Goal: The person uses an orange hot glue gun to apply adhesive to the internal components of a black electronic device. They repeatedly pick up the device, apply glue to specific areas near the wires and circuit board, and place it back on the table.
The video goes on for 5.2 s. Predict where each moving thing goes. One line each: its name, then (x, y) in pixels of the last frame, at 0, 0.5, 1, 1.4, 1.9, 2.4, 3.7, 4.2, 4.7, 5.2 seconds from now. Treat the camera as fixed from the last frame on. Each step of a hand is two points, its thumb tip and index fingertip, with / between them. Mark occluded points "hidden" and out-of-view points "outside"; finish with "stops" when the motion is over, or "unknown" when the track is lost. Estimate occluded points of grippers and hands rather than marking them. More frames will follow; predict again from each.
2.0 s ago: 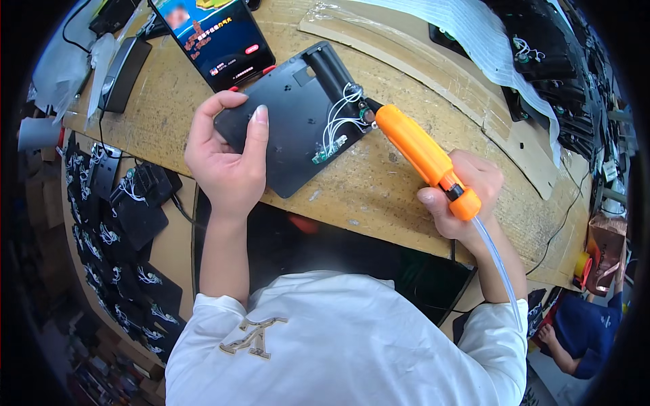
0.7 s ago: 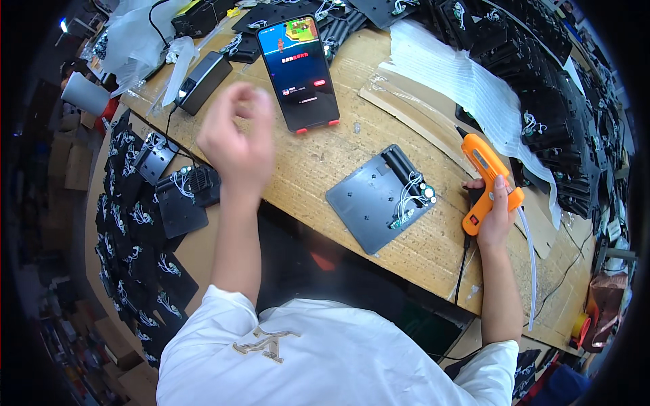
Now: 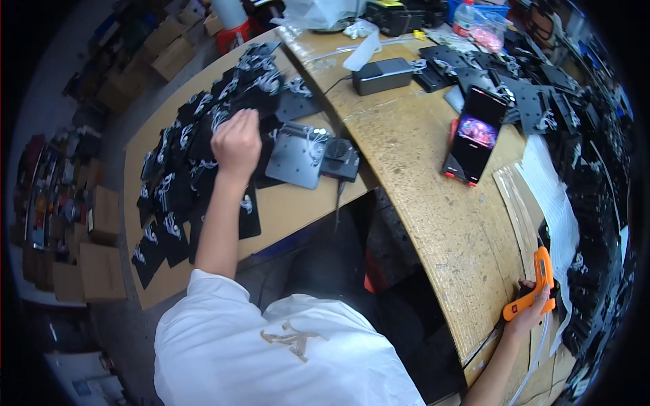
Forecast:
orange hot glue gun: (538, 286) (531, 281) (528, 281) (531, 280) (530, 274) (537, 283) (515, 297) (513, 294) (501, 295) (488, 296)
black plastic panel with wires: hidden hidden (595, 276) (606, 283) (494, 274) (474, 268) (480, 226) stops
left hand: (253, 120)/(254, 112) (447, 192)/(463, 180) (578, 282)/(595, 268) (594, 289)/(613, 268) (484, 306)/(501, 284) (464, 277)/(469, 221) (471, 229)/(468, 227) (474, 228)/(470, 228) (475, 224)/(478, 219) (475, 228)/(480, 220)
right hand: (548, 285)/(539, 275) (534, 280)/(523, 278) (529, 277)/(516, 279) (534, 274)/(519, 278) (530, 271)/(519, 275) (543, 286)/(535, 273) (535, 322)/(505, 303) (520, 320)/(499, 303) (509, 318)/(488, 304) (479, 320)/(484, 304)

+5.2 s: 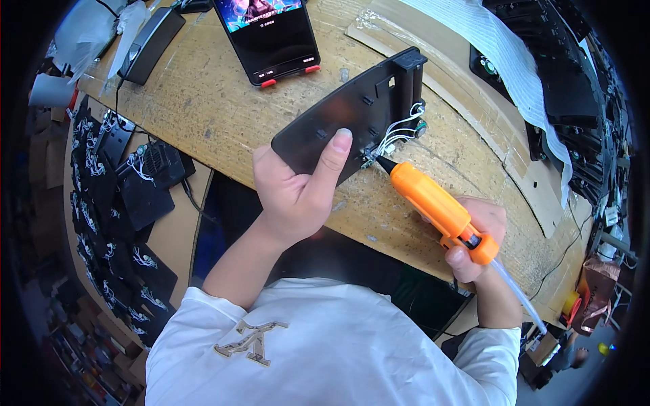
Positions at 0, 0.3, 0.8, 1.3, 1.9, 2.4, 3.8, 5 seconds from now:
orange hot glue gun: (437, 208) (426, 219) (425, 223) (405, 229) (462, 197) (467, 196) (469, 181) (463, 189)
black plastic panel with wires: (355, 117) (356, 116) (349, 116) (340, 110) (325, 137) stops
left hand: (345, 136)/(348, 117) (348, 140)/(351, 121) (344, 133)/(347, 124) (333, 124)/(337, 113) (304, 146)/(302, 122) (300, 143)/(299, 119) (312, 116)/(287, 70) (313, 117)/(292, 86)
right hand: (436, 260)/(438, 217) (410, 265)/(442, 232) (409, 271)/(444, 240) (398, 264)/(438, 240) (496, 229)/(451, 196) (495, 223)/(455, 197) (506, 206)/(456, 176) (484, 207)/(449, 187)

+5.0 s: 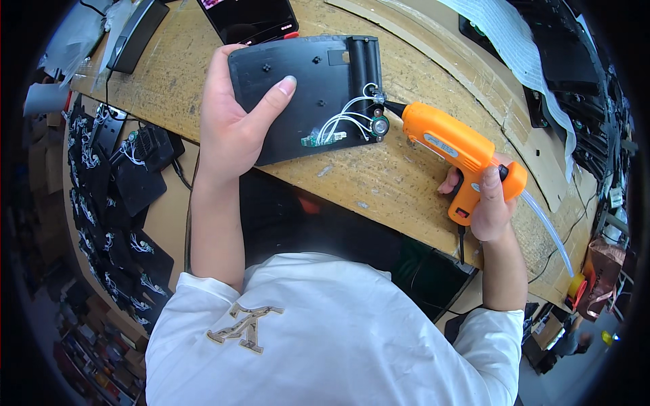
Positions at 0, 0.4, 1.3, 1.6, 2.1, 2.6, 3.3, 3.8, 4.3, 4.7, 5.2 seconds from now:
orange hot glue gun: (459, 150) (460, 147) (470, 144) (465, 148) (461, 149) (460, 149) (456, 135) (517, 118) (514, 108) (515, 107) (518, 115)
black plastic panel with wires: (307, 96) (308, 97) (308, 97) (306, 97) (306, 97) (307, 97) (313, 99) (91, 184) (69, 191) (64, 215) (72, 174)
right hand: (483, 167)/(445, 150) (483, 164)/(444, 146) (501, 154)/(456, 142) (492, 156)/(451, 148) (484, 163)/(449, 150) (485, 171)/(447, 156) (462, 160)/(459, 158) (533, 115)/(512, 102) (526, 102)/(505, 92) (528, 101)/(507, 94) (528, 109)/(507, 101)

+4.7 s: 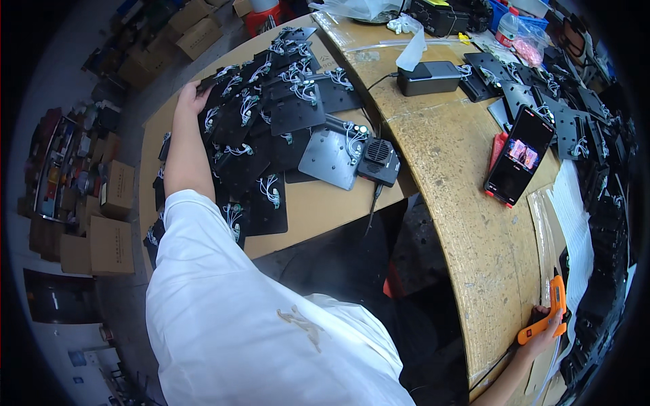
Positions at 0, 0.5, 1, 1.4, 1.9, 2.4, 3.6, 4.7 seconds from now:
orange hot glue gun: (551, 313) (550, 318) (545, 308) (541, 302) (547, 315) (533, 323) (495, 329) (528, 316)
black plastic panel with wires: (216, 80) (258, 70) hidden hidden hidden hidden hidden hidden
black plastic panel with wires: hidden hidden hidden (597, 293) (594, 278) (519, 263) (506, 255) (497, 245)
left hand: (201, 81)/(204, 77) (206, 20)/(190, 20) (579, 273)/(592, 262) (592, 293)/(607, 288) (586, 275)/(607, 251) (500, 270)/(516, 232) (497, 269)/(497, 265) (484, 251)/(493, 242)
right hand: (561, 312)/(552, 304) (558, 316)/(550, 307) (547, 306)/(538, 302) (540, 301)/(531, 302) (549, 308)/(538, 307) (528, 342)/(524, 322) (480, 344)/(497, 349) (543, 333)/(519, 313)

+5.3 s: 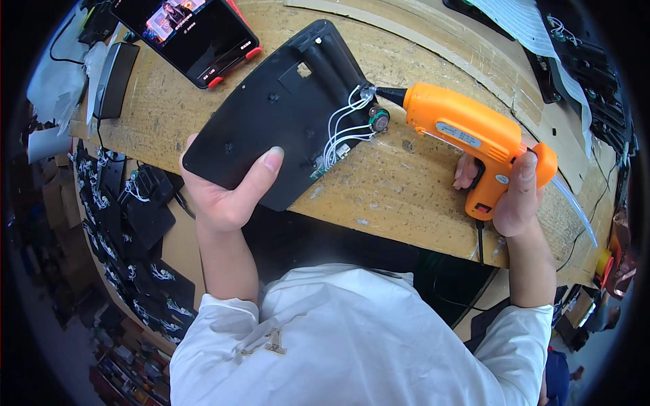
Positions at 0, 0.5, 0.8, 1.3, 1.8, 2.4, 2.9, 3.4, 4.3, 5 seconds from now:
orange hot glue gun: (472, 134) (464, 141) (469, 141) (466, 136) (462, 147) (415, 191) (367, 199) (365, 186) (368, 172) (373, 178)
black plastic panel with wires: (284, 116) (282, 118) (278, 117) (277, 119) (276, 134) (266, 143) (264, 146) (261, 145) (262, 137) (267, 136)
left hand: (272, 153)/(265, 120) (267, 152)/(256, 108) (264, 147)/(235, 65) (265, 149)/(237, 69) (240, 160)/(234, 73) (246, 151)/(243, 73) (253, 155)/(248, 79) (251, 156)/(245, 82) (244, 151)/(246, 76) (245, 150)/(250, 78)
right hand: (524, 155)/(459, 135) (513, 154)/(457, 144) (523, 169)/(454, 139) (513, 170)/(453, 144) (497, 190)/(449, 152) (390, 242)/(448, 200) (370, 234)/(417, 236) (367, 222)/(415, 237) (367, 199)/(413, 211) (360, 223)/(418, 217)

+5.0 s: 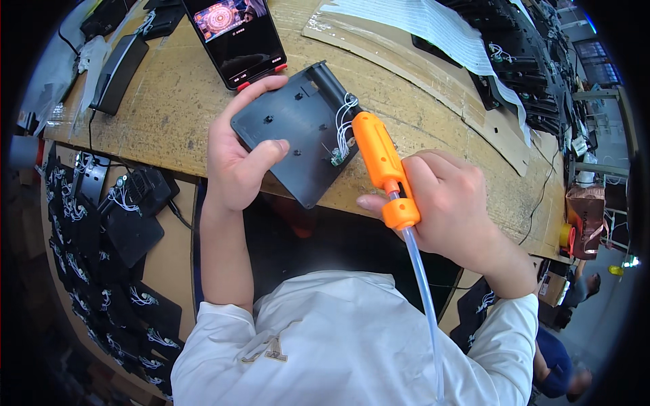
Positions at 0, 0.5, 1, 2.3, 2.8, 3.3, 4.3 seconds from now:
orange hot glue gun: (380, 162) (380, 166) (377, 168) (480, 87) (427, 73) (440, 80) (457, 73)
black plastic panel with wires: (297, 132) (294, 132) (296, 132) (306, 129) (264, 137) (173, 194) (98, 338)
left hand: (277, 142)/(285, 84) (277, 143)/(286, 84) (277, 145)/(286, 85) (280, 148)/(288, 87) (237, 161)/(230, 97) (111, 231)/(94, 173) (108, 363)/(108, 358)
right hand: (371, 200)/(416, 186) (371, 203)/(412, 191) (366, 203)/(412, 197) (498, 82)/(465, 86) (440, 66)/(413, 72) (447, 70)/(413, 71) (468, 66)/(439, 57)

